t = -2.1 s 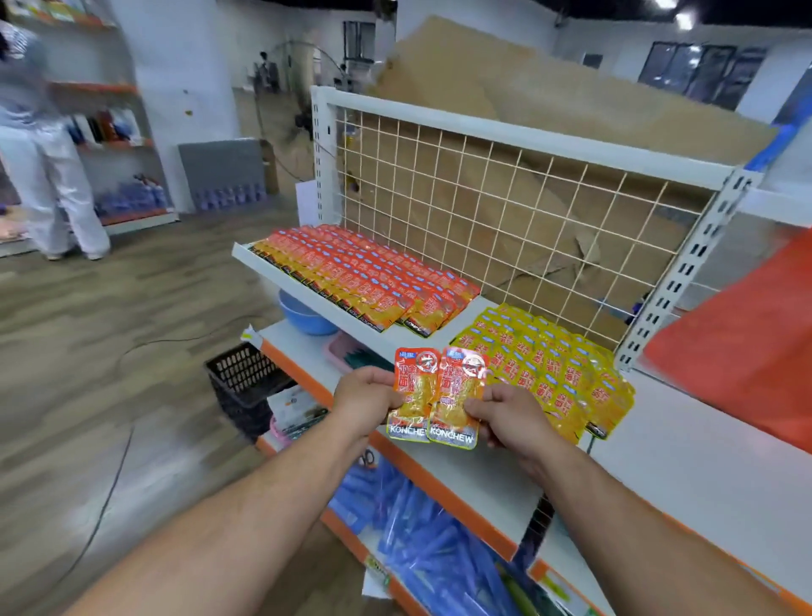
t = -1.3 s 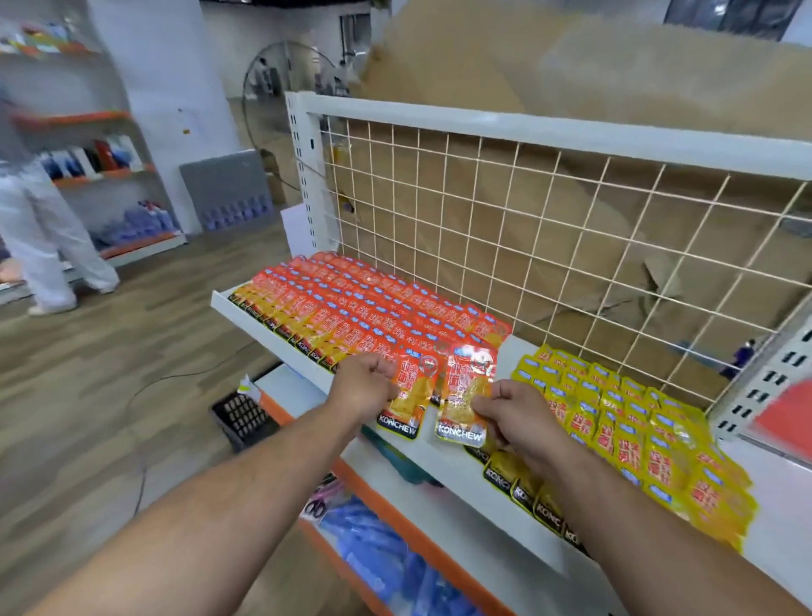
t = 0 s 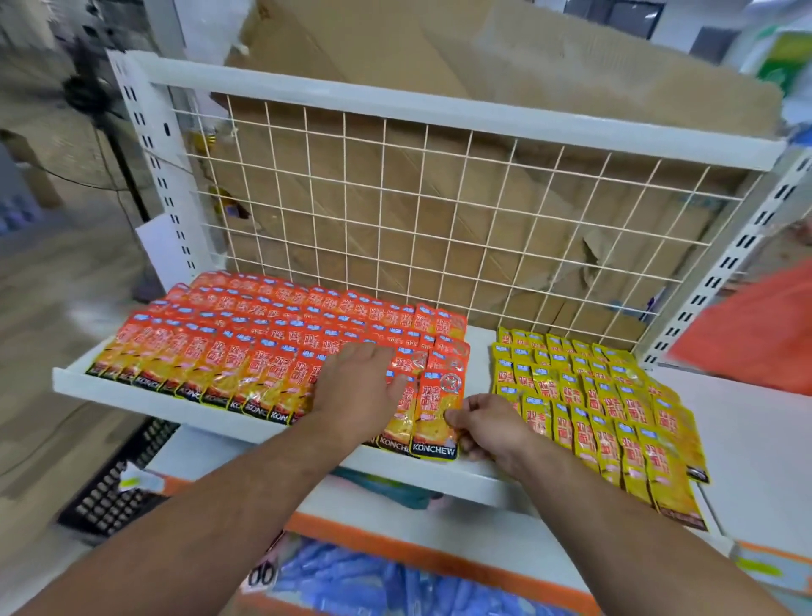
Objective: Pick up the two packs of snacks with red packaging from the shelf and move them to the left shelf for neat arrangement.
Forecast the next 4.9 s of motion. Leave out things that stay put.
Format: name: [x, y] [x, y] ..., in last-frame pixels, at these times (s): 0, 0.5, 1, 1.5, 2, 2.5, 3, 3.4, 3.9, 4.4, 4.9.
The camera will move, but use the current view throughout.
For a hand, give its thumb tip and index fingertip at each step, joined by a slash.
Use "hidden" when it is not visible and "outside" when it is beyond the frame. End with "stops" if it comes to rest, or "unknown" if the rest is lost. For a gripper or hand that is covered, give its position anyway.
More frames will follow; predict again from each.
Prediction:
yellow Konchew snack pack: outside outside outside outside outside outside outside outside outside outside [791, 468]
left hand: [403, 371]/[393, 346] [402, 381]/[391, 351] [425, 404]/[421, 375] [537, 453]/[535, 410] [778, 550]/[746, 487] outside outside outside outside outside/[811, 443] [789, 462]/[755, 421]
right hand: [447, 418]/[459, 422] [440, 420]/[450, 429] [447, 415]/[460, 418] [550, 498]/[568, 463] [794, 590]/[800, 537] outside outside outside outside outside outside

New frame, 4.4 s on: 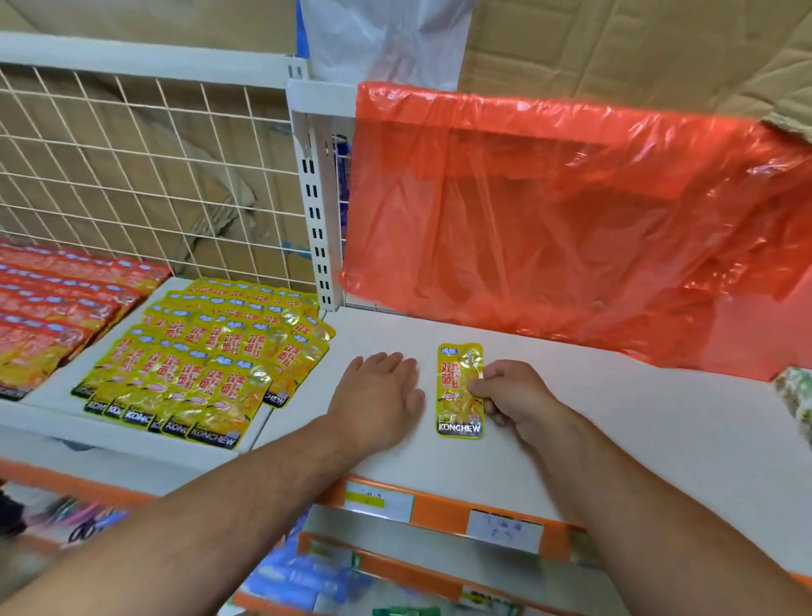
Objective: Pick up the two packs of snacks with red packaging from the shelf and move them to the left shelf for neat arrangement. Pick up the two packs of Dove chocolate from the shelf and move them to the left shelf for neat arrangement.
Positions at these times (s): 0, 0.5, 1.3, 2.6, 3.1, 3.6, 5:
yellow Konchew snack pack: [459, 390] [361, 389] [261, 409] [253, 409] stops
left hand: [420, 389]/[409, 367] [318, 380]/[324, 346] [193, 380]/[207, 347] [208, 361]/[217, 328] [211, 353]/[216, 321] [212, 353]/[216, 320] [256, 351]/[269, 317]
right hand: [472, 390]/[484, 389] [373, 387]/[382, 388] [279, 411]/[280, 404] [308, 339]/[300, 331] [331, 324]/[329, 313] [322, 320]/[319, 311] [325, 337]/[341, 321]

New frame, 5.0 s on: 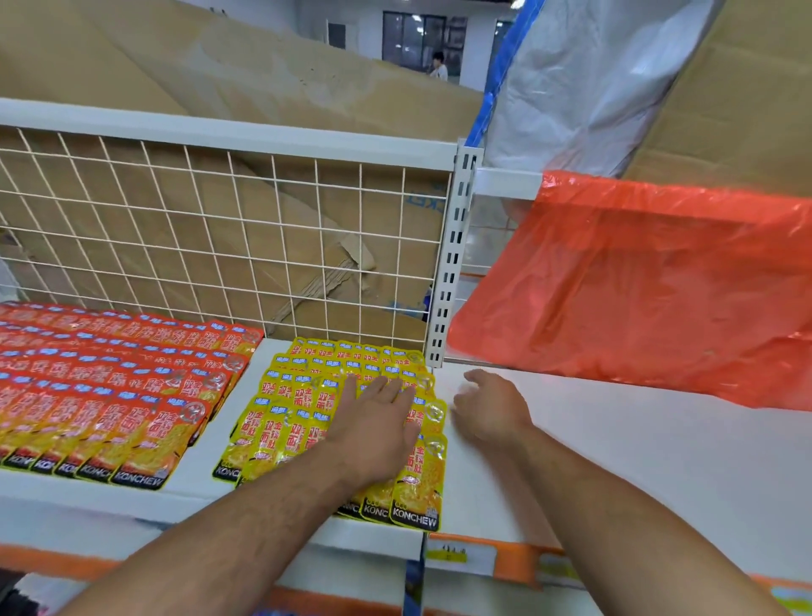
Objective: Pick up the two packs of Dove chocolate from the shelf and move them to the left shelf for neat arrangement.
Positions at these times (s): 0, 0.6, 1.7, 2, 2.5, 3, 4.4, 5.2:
white and brown Dove bar: hidden hidden hidden hidden hidden outside outside [617, 445]
white and brown Dove bar: hidden outside outside outside outside outside outside [662, 469]
left hand: [417, 419]/[413, 381] [599, 509]/[587, 456] outside outside outside outside [805, 489]/outside [561, 451]/[579, 450]
right hand: [459, 398]/[463, 379] [650, 520]/[666, 475] outside outside outside outside outside [686, 463]/[692, 461]

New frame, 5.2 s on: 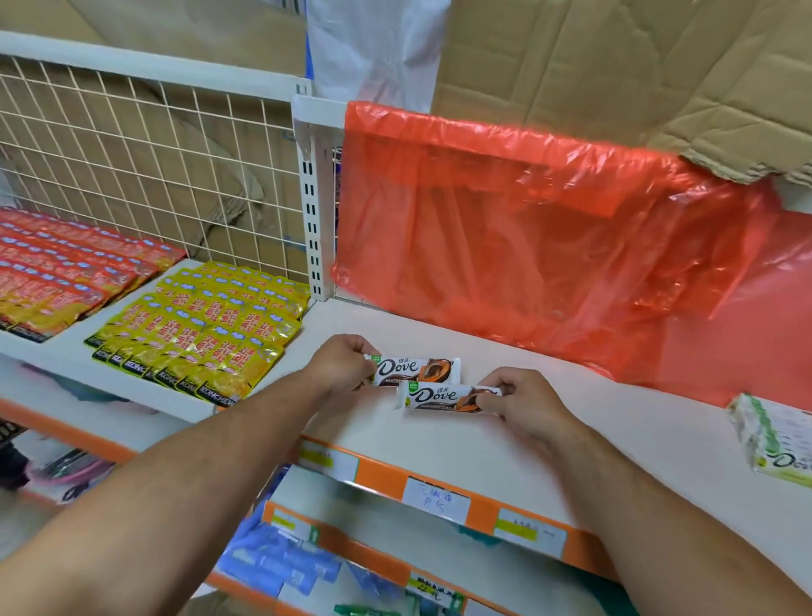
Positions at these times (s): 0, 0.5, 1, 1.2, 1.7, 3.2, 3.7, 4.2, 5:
white and brown Dove bar: [414, 371] [397, 343] [382, 331] [378, 330] [377, 326] [370, 317] stops
white and brown Dove bar: [448, 398] [422, 366] [403, 356] [401, 357] [404, 352] [377, 331] [374, 332] stops
left hand: [362, 368]/[374, 368] [351, 337]/[363, 336] [346, 313]/[356, 313] [339, 311]/[355, 310] [347, 316]/[357, 311] [312, 286]/[327, 271] [314, 289]/[325, 274] [319, 298]/[332, 283] [469, 401]/[485, 370]
right hand: [477, 399]/[478, 395] [448, 365]/[448, 361] [423, 356]/[422, 351] [421, 357]/[419, 352] [420, 352]/[419, 347] [390, 320]/[400, 317] [382, 325]/[395, 332] [383, 322]/[396, 321] [497, 430]/[539, 407]

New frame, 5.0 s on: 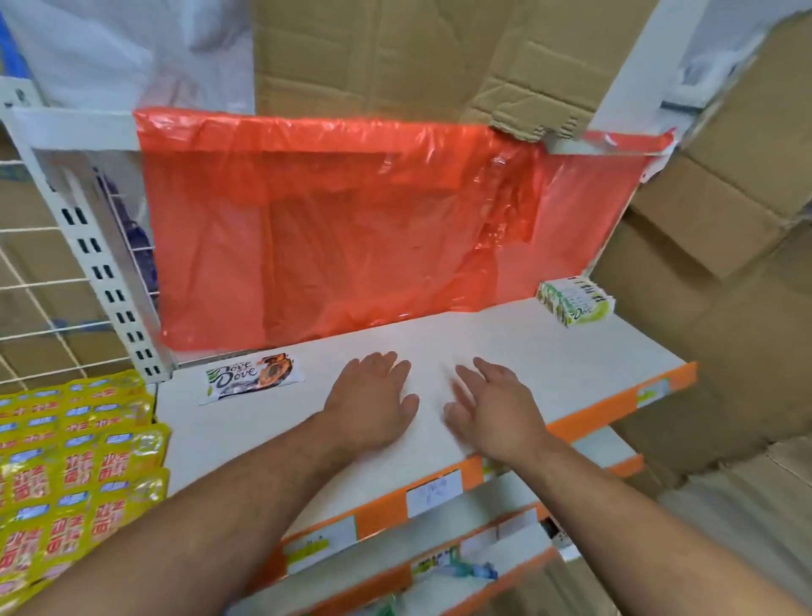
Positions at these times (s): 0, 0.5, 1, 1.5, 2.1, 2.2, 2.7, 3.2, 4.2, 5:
white and blue Dove bar: hidden hidden hidden hidden hidden [588, 306] [591, 314] [581, 316] [466, 369] [297, 401]
white and yellow-green Dove bar: [590, 312] [590, 312] [590, 312] [590, 312] [591, 314] [594, 315] [596, 324] [599, 320] [513, 382] [344, 407]
left hand: [418, 391]/[409, 356] [570, 391]/[547, 360] [605, 352]/[585, 330] [582, 314]/[570, 302] [564, 310]/[574, 304] [566, 311]/[574, 307] [584, 310]/[581, 315] [564, 320]/[572, 325] [438, 385]/[449, 391] [251, 418]/[260, 416]
right hand: [450, 400]/[463, 362] [604, 399]/[604, 364] [630, 367]/[629, 342] [609, 329]/[611, 311] [602, 329]/[601, 301] [602, 330]/[605, 305] [603, 326]/[602, 315] [607, 320]/[606, 315] [529, 372]/[527, 366] [368, 391]/[366, 380]

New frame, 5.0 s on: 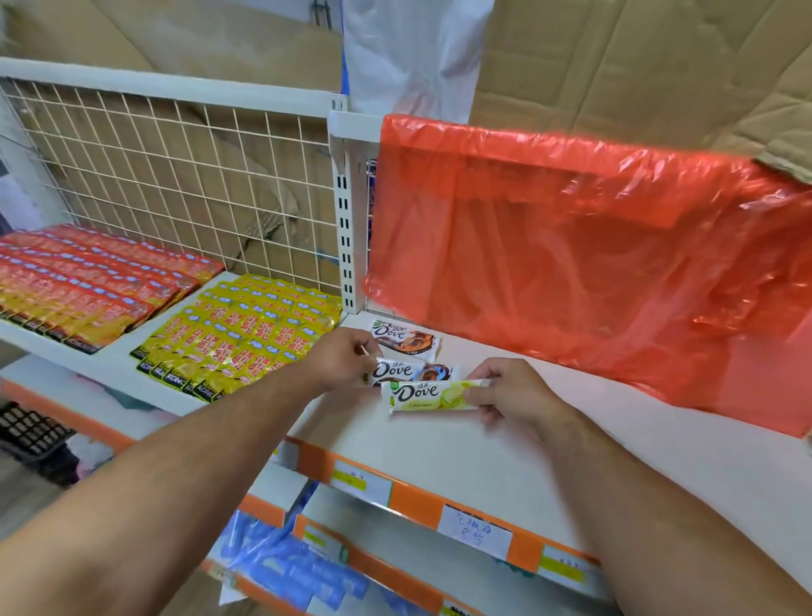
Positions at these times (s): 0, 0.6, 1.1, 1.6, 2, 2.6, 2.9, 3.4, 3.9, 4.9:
white and blue Dove bar: [411, 372] [401, 353] [400, 343] [406, 345] [420, 349] stops
white and yellow-green Dove bar: [435, 395] [427, 375] [423, 368] [430, 369] [485, 376] [485, 359] stops
left hand: [370, 361]/[376, 363] [365, 335]/[370, 336] [368, 321]/[372, 325] [385, 322]/[383, 313] [409, 334]/[422, 315] [411, 347]/[422, 325] [407, 348]/[417, 324] [417, 355]/[417, 335] [478, 405]/[485, 369] [810, 536]/[781, 483]
right hand: [466, 397]/[471, 388] [452, 380]/[459, 373] [448, 376]/[456, 369] [454, 377]/[461, 371] [513, 384]/[517, 381] [507, 361]/[518, 360] [508, 360]/[520, 361] [519, 357]/[530, 359] [543, 434]/[569, 402] outside

